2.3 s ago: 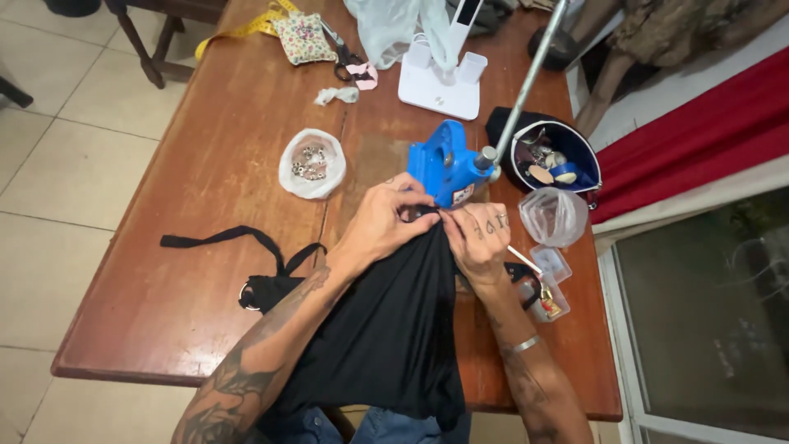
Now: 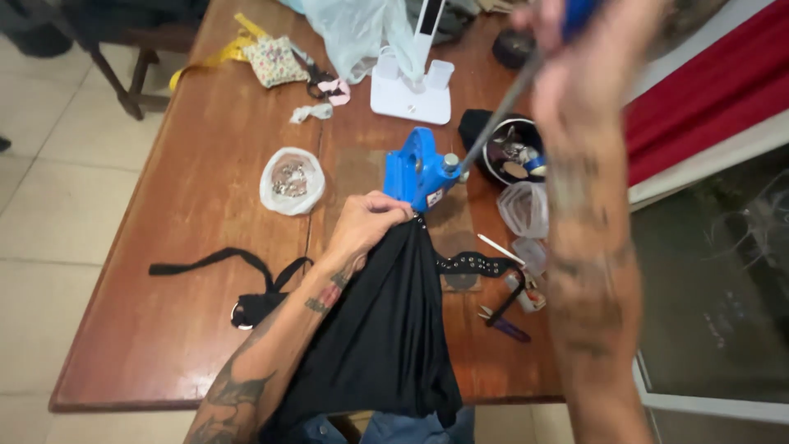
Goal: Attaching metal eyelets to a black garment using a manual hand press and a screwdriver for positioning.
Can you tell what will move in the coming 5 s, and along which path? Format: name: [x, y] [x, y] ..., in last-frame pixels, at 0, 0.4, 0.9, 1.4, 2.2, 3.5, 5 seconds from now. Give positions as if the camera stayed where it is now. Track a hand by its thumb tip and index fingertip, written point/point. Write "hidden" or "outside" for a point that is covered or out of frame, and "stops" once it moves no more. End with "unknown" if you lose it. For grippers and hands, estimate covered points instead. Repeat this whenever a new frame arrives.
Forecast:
black garment with eyelets and straps: [376, 323] [374, 327] [374, 318] [382, 323] [380, 312] [288, 286] [303, 333]
metal lever of the blue hand press: hidden [467, 251] [458, 253] [473, 184] [492, 92] stops
left hand: [407, 219]/[414, 217] [411, 217]/[413, 214] [406, 213]/[411, 210] [408, 214]/[411, 210] [394, 200]/[388, 206] [279, 141]/[276, 156] [297, 250]/[295, 264]

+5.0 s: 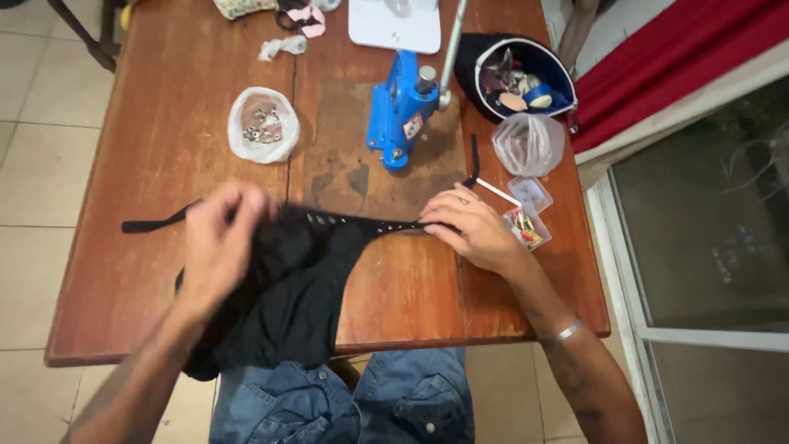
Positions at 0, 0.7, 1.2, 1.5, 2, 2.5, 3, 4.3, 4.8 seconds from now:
black garment with eyelets and straps: [281, 286] [294, 300] [304, 301] [306, 295] [301, 303] [300, 309] [302, 296] [310, 277] [310, 280]
left hand: [266, 202]/[267, 216] [385, 212]/[383, 215] [389, 202]/[389, 204] [388, 184]/[386, 193] [369, 186]/[370, 185] [380, 184]/[380, 161] [373, 192]/[372, 196] [388, 148]/[382, 155] [387, 146]/[379, 156]
right hand: [424, 230]/[422, 219] [407, 212]/[405, 217] [403, 196]/[396, 202] [403, 184]/[394, 184] [296, 154]/[293, 143] [260, 142]/[258, 137] [413, 165]/[414, 160] [413, 151]/[411, 151] [403, 152]/[407, 148]

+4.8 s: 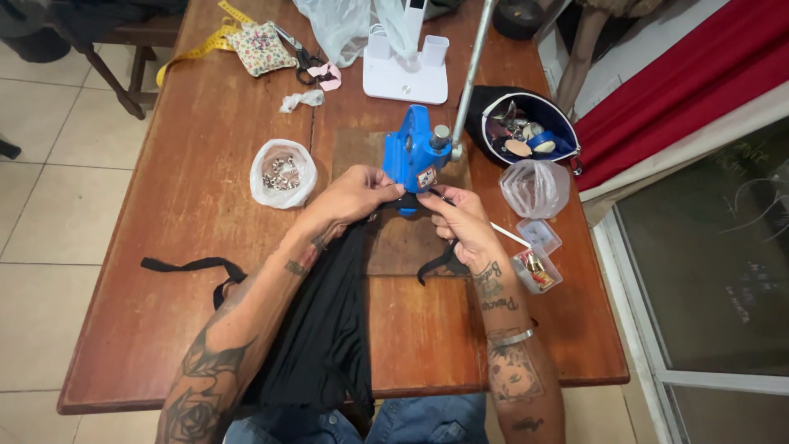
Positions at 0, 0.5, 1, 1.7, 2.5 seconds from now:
left hand: [399, 189]/[391, 198] [400, 187]/[392, 201] [402, 198]/[396, 175] [409, 212]/[407, 199] [409, 212]/[408, 197]
right hand: [415, 195]/[418, 191] [418, 194]/[422, 195] [414, 198]/[421, 194] [457, 179]/[467, 170] [476, 172]/[476, 175]

